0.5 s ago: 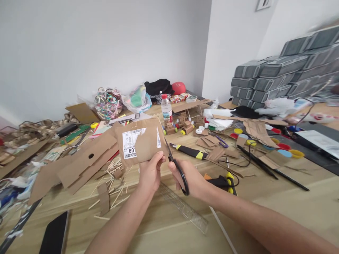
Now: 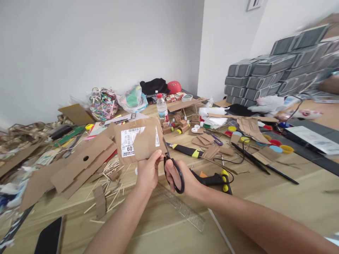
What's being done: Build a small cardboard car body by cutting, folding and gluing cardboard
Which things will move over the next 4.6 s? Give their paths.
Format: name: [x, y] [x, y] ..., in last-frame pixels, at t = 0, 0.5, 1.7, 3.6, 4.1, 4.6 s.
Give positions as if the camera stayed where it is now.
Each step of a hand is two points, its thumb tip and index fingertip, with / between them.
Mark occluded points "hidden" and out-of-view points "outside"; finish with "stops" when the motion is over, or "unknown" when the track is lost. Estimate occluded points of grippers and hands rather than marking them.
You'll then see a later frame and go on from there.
square brown cardboard sheet with shipping label: [140, 140] [146, 140] [153, 140] [155, 148] [159, 152] [174, 167]
black-handled scissors: [170, 162] [176, 161] [183, 153] [183, 150] [189, 135] [191, 134]
left hand: [162, 150]/[155, 152] [168, 151]/[161, 157] [172, 155]/[163, 158] [176, 165]/[164, 163] [180, 172]/[167, 167] [173, 196]/[171, 185]
right hand: [166, 157]/[167, 174] [171, 152]/[168, 170] [175, 140]/[175, 164] [172, 138]/[171, 157] [183, 122]/[184, 142] unknown

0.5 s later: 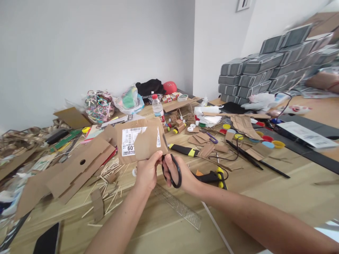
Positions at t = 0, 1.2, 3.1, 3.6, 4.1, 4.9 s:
square brown cardboard sheet with shipping label: [141, 141] [148, 141] [151, 148] [155, 152] [169, 167] [165, 144]
black-handled scissors: [170, 161] [176, 152] [177, 149] [183, 135] [185, 133] [189, 130]
left hand: [163, 151]/[156, 158] [167, 155]/[159, 158] [172, 164]/[160, 163] [175, 172]/[163, 167] [168, 195]/[167, 184] [160, 162]/[150, 164]
right hand: [165, 152]/[164, 170] [169, 140]/[170, 163] [166, 138]/[167, 157] [177, 122]/[179, 141] unknown

